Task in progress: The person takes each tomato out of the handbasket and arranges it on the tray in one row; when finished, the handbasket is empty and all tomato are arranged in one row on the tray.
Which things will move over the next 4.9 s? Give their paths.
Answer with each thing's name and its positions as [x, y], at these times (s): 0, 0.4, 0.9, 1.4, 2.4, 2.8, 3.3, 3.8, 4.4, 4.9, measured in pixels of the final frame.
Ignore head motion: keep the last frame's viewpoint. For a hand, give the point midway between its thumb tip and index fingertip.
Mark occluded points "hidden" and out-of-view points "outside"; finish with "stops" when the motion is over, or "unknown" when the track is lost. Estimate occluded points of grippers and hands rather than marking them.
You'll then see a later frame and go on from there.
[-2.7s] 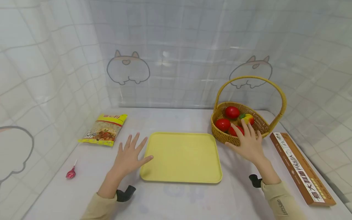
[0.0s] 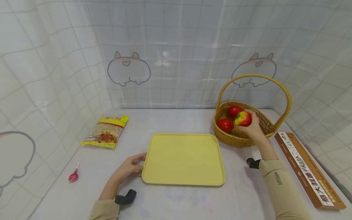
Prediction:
red and yellow tomato: [243, 119] [237, 117] [221, 120] [201, 125] [166, 137] [159, 142] [155, 149] [155, 150] stops
right hand: [238, 118] [233, 115] [218, 118] [198, 123] [161, 135] [154, 141] [150, 149] [149, 150] [152, 147] [158, 141]

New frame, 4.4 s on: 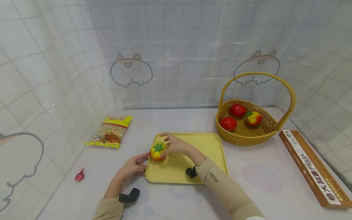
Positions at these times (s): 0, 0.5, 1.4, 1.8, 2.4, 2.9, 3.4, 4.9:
right hand: [155, 146] [160, 141] [184, 128] [193, 124] [201, 121] [211, 117] [220, 114] [224, 118]

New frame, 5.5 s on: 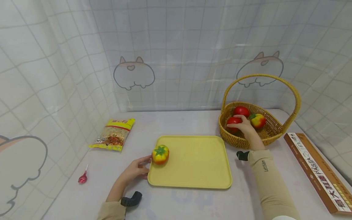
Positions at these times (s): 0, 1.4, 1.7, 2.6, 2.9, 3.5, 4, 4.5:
red and yellow tomato: [234, 124] [238, 117] [235, 116] [229, 116] [224, 117] [211, 124] [199, 129] [190, 135]
right hand: [228, 121] [236, 114] [233, 114] [224, 115] [219, 116] [206, 123] [194, 128] [184, 134]

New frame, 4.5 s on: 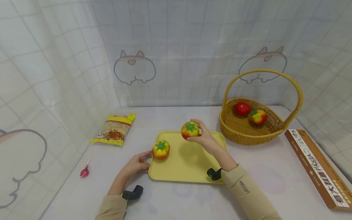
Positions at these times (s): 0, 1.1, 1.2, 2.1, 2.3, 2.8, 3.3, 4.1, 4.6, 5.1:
red and yellow tomato: [190, 131] [177, 148] [177, 148] stops
right hand: [184, 130] [172, 147] [172, 148] [172, 147] [173, 144] [182, 134] [198, 126] [221, 118] [235, 113] [243, 110]

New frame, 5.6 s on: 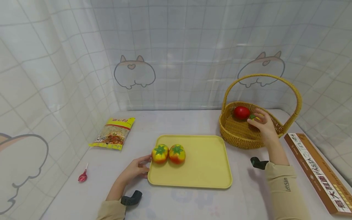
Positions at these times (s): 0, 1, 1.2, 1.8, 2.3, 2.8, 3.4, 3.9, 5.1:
red and yellow tomato: [256, 120] [256, 120] [256, 120] [256, 122] [256, 121] [259, 119] [259, 118] [261, 116] [242, 111]
right hand: [250, 113] [261, 109] [260, 109] [256, 111] [252, 115] [252, 115] [255, 115] [257, 111] [239, 110]

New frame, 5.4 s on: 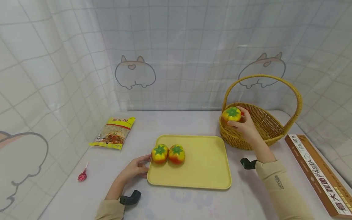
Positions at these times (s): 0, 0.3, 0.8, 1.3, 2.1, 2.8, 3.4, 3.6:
red and yellow tomato: [232, 116] [218, 123] [201, 140] [196, 147] [194, 152] stops
right hand: [229, 114] [216, 122] [198, 139] [192, 146] [190, 151] [195, 142] [206, 130] [209, 128]

